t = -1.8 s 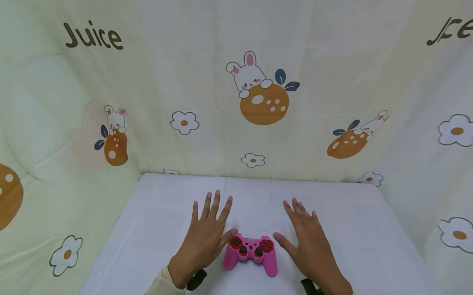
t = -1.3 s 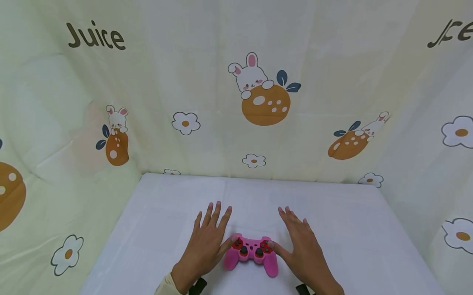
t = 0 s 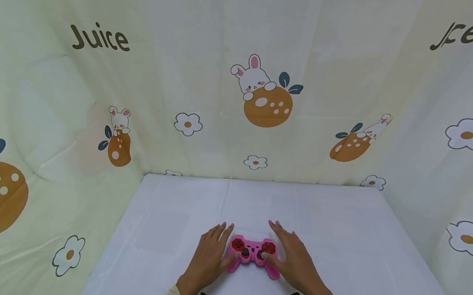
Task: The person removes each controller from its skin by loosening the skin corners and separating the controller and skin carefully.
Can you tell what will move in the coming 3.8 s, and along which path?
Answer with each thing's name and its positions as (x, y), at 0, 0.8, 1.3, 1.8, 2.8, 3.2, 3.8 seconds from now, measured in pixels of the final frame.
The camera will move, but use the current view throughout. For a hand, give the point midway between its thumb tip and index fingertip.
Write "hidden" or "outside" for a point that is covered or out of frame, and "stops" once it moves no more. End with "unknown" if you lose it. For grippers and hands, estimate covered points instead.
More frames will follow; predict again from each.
right hand: (272, 235) (266, 241) (266, 244) (266, 245) stops

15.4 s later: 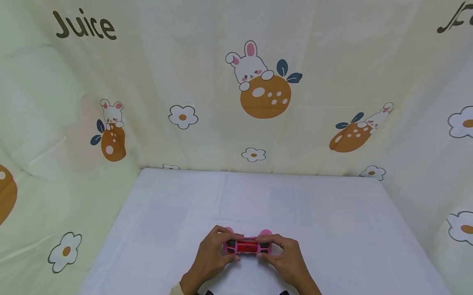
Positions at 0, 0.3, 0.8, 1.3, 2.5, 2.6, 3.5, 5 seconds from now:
right hand: (264, 244) (262, 243) (257, 243) (259, 244) (263, 247) (263, 247) (265, 254) (273, 256)

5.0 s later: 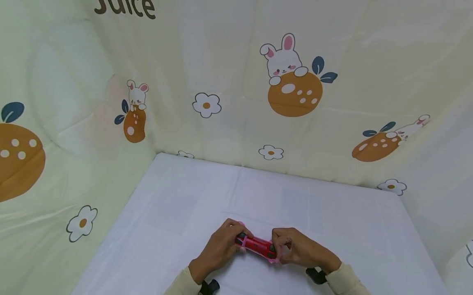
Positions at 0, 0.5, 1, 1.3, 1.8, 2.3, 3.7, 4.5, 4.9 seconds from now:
left hand: (256, 239) (257, 240) (258, 240) (258, 242) (262, 241) (261, 241) (254, 242) (249, 240) (245, 245)
right hand: (284, 258) (285, 253) (276, 246) (269, 246) (269, 246) (270, 246) (267, 248) stops

